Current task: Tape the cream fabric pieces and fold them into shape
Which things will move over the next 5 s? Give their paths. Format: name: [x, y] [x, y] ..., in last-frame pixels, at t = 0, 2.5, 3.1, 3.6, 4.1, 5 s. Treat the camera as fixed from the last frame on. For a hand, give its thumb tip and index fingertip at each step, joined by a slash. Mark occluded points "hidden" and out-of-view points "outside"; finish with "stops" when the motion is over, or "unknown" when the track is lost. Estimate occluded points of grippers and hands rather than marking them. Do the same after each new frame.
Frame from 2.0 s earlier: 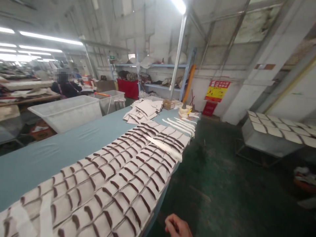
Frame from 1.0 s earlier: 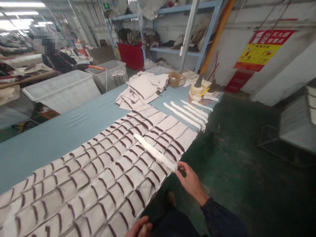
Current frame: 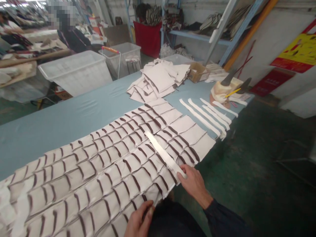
bundle of white tape strips: [165, 155] [165, 157] [163, 155] [161, 167] [160, 168] [158, 169]
right hand: [180, 173]/[180, 171] [169, 164]/[169, 165] [164, 169]/[162, 164] [170, 171]/[166, 169] [168, 158]/[165, 154] [164, 169]/[164, 171]

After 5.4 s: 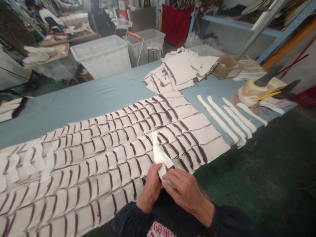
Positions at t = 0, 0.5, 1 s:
bundle of white tape strips: [159, 160] [160, 171] [140, 194]
left hand: [163, 163]/[164, 164] [164, 170]/[165, 169] [142, 191]/[149, 189]
right hand: [165, 179]/[164, 180] [175, 171]/[167, 166] [150, 183]/[150, 188]

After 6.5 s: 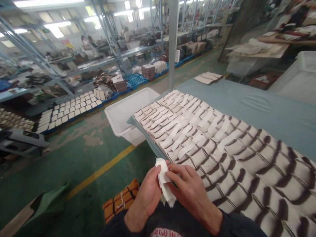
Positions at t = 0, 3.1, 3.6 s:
bundle of white tape strips: [164, 180] [160, 175] [166, 178]
white tape strip: hidden [205, 143] [195, 146]
left hand: [163, 165]/[168, 163] [164, 169]/[164, 172] [170, 166]/[172, 169]
right hand: [170, 178]/[165, 175] [202, 156]/[200, 157] [201, 168]/[200, 163]

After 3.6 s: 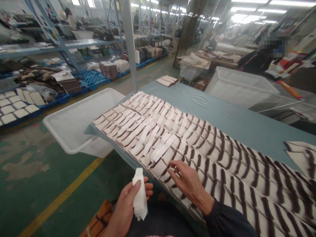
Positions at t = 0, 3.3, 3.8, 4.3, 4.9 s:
white tape strip: hidden [191, 130] [189, 136] [184, 143] [178, 146]
right hand: [172, 169]/[170, 165] [207, 124]/[207, 127] [201, 131]/[200, 134] [192, 145]/[192, 149] [186, 156]/[186, 160]

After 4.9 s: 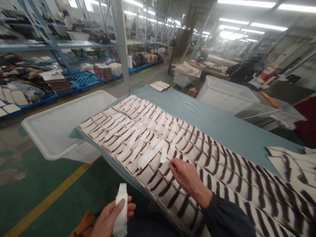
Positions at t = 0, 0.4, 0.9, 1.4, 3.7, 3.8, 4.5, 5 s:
bundle of white tape strips: [121, 209] [126, 209] [134, 210] [135, 212] [140, 204] [139, 205] [135, 205] [139, 207]
white tape strip: [164, 153] [160, 167] stops
white tape strip: hidden hidden hidden hidden [192, 155] [188, 160] [174, 175] [172, 180]
left hand: [127, 197]/[130, 199] [129, 198]/[133, 197] [128, 190]/[140, 189] [126, 189]/[138, 193] [144, 202]/[147, 207] [144, 201]/[146, 204] [140, 196]/[142, 196] [133, 187]/[142, 185]
right hand: [171, 163]/[171, 167] [159, 186]/[159, 179] [150, 208]/[147, 201] [142, 217]/[138, 219] [199, 155]/[198, 158] [194, 162]/[193, 165] [170, 192]/[171, 190] [157, 212]/[154, 205]

